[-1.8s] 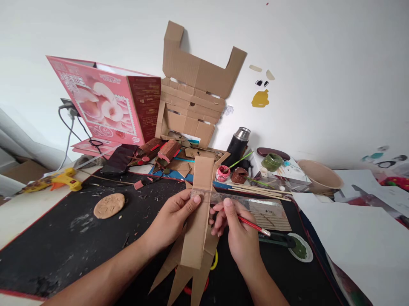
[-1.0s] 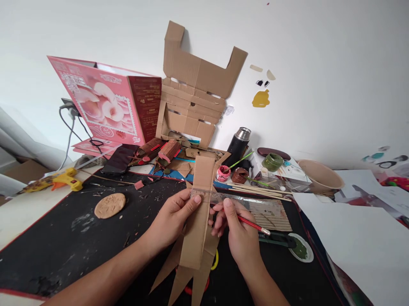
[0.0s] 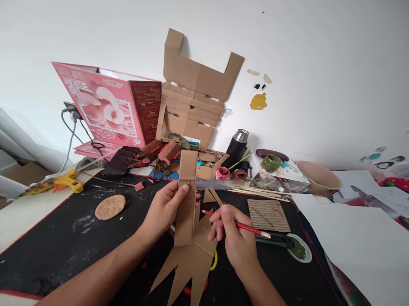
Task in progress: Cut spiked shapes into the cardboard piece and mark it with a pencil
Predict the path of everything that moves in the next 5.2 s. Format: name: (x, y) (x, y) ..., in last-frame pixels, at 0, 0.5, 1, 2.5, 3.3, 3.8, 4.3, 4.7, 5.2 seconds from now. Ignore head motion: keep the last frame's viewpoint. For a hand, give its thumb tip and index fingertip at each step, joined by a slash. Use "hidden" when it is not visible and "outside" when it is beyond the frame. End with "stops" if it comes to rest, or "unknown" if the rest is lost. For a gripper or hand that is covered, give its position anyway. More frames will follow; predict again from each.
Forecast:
long folded cardboard strip: (186, 200) (198, 213) (199, 215) (199, 216) (199, 216) (199, 216) (199, 216) (199, 216) (186, 203)
clear plastic ruler: (216, 184) (207, 201) (207, 203) (208, 204) (208, 204) (208, 204) (208, 204) (208, 204) (218, 184)
red pencil with eraser: (239, 225) (246, 225) (247, 227) (247, 226) (247, 228) (247, 227) (247, 229) (246, 227) (241, 233)
left hand: (194, 185)/(194, 187) (207, 200)/(208, 206) (207, 204)/(211, 208) (206, 206)/(209, 212) (207, 205)/(212, 209) (205, 205)/(211, 205) (205, 205)/(210, 206) (206, 205)/(211, 207) (193, 185)/(195, 188)
right hand: (224, 204)/(210, 222) (231, 202)/(215, 207) (231, 202)/(215, 211) (231, 201)/(217, 213) (231, 202)/(216, 212) (231, 201)/(217, 213) (232, 202)/(216, 213) (230, 201)/(216, 213) (221, 210)/(210, 225)

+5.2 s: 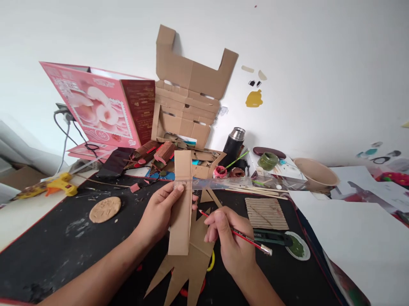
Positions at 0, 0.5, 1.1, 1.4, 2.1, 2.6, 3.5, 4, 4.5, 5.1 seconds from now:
long folded cardboard strip: (181, 203) (186, 211) (192, 218) (193, 225) (189, 233) (187, 233) stops
clear plastic ruler: (214, 184) (224, 196) (232, 202) (233, 200) (231, 202) (228, 202) stops
red pencil with eraser: (236, 233) (237, 225) (243, 221) (243, 220) (241, 219) (238, 220) stops
left hand: (188, 186)/(191, 188) (193, 193)/(197, 200) (199, 202)/(204, 200) (202, 208)/(205, 196) (197, 197)/(201, 200) (198, 197)/(206, 204) (197, 196)/(204, 206) stops
right hand: (216, 210)/(206, 226) (218, 202)/(205, 214) (224, 197)/(211, 213) (225, 197)/(212, 212) (222, 197)/(211, 211) (220, 197)/(209, 212) stops

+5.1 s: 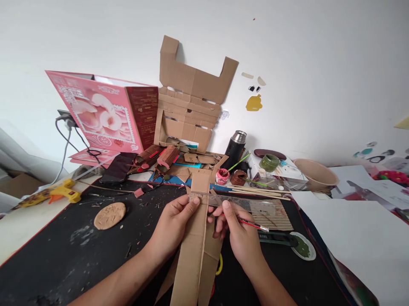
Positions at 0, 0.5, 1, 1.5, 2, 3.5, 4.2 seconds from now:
clear plastic ruler: (233, 203) (233, 203) (225, 196) (224, 198) (210, 204) (211, 207) (211, 207)
red pencil with eraser: (243, 221) (243, 221) (240, 221) (245, 227) (246, 230) stops
left hand: (204, 198)/(209, 210) (204, 198)/(209, 208) (199, 193)/(205, 203) (202, 194)/(203, 202) (208, 202)/(212, 210) (211, 205)/(214, 215) (211, 205)/(215, 214)

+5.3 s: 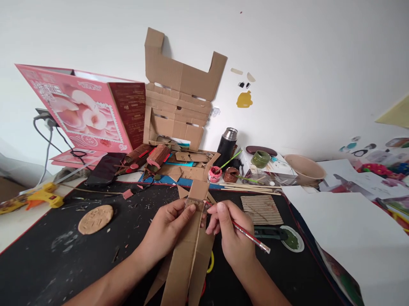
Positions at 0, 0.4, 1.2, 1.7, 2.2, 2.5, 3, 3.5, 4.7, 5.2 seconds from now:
long folded cardboard strip: (189, 240) (189, 241) (189, 240) (189, 240) (188, 238) (174, 228) (181, 235) (191, 235) (184, 244) (188, 244)
clear plastic ruler: (201, 206) (203, 206) (202, 206) (203, 206) (201, 204) (209, 186) (222, 199) (230, 203) (226, 202) (226, 202)
red pencil with eraser: (238, 227) (239, 228) (239, 228) (238, 227) (239, 231) (233, 234) (234, 225) (242, 220) stops
left hand: (199, 205)/(206, 212) (201, 206)/(207, 212) (200, 205)/(208, 212) (201, 205)/(208, 213) (200, 203)/(205, 210) (184, 187)/(188, 194) (193, 196)/(199, 204) (200, 206)/(206, 202) (197, 200)/(202, 203) (196, 200)/(204, 201)
right hand: (220, 202)/(208, 215) (222, 203)/(209, 216) (222, 203)/(209, 215) (221, 202)/(209, 215) (221, 206)/(207, 218) (210, 212)/(202, 230) (214, 203)/(202, 214) (220, 198)/(208, 214) stops

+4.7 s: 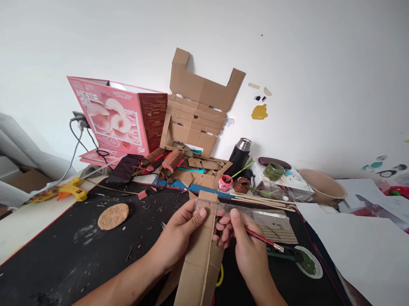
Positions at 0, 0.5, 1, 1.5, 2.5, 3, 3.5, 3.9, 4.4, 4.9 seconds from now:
long folded cardboard strip: (199, 251) (202, 251) (202, 251) (200, 251) (195, 251) (195, 251) (191, 251) (199, 257) stops
clear plastic ruler: (240, 212) (241, 213) (241, 213) (241, 213) (237, 210) (235, 209) (227, 202) (213, 211) (216, 214) (216, 214)
red pencil with eraser: (253, 234) (254, 235) (254, 235) (252, 233) (249, 233) (248, 233) (250, 240) (254, 243) stops
left hand: (213, 208)/(217, 211) (212, 208)/(218, 210) (214, 208)/(220, 213) (214, 208)/(221, 214) (209, 204)/(215, 210) (208, 204)/(213, 209) (204, 198)/(206, 202) (215, 211)/(217, 217) (219, 215)/(221, 223) (220, 215)/(222, 220)
right hand: (232, 208)/(220, 223) (232, 208)/(219, 223) (232, 208)/(219, 224) (232, 208)/(218, 223) (230, 209)/(216, 223) (229, 210)/(216, 223) (233, 214)/(219, 230) (237, 216)/(221, 225) (239, 214)/(222, 225) (242, 214)/(223, 226)

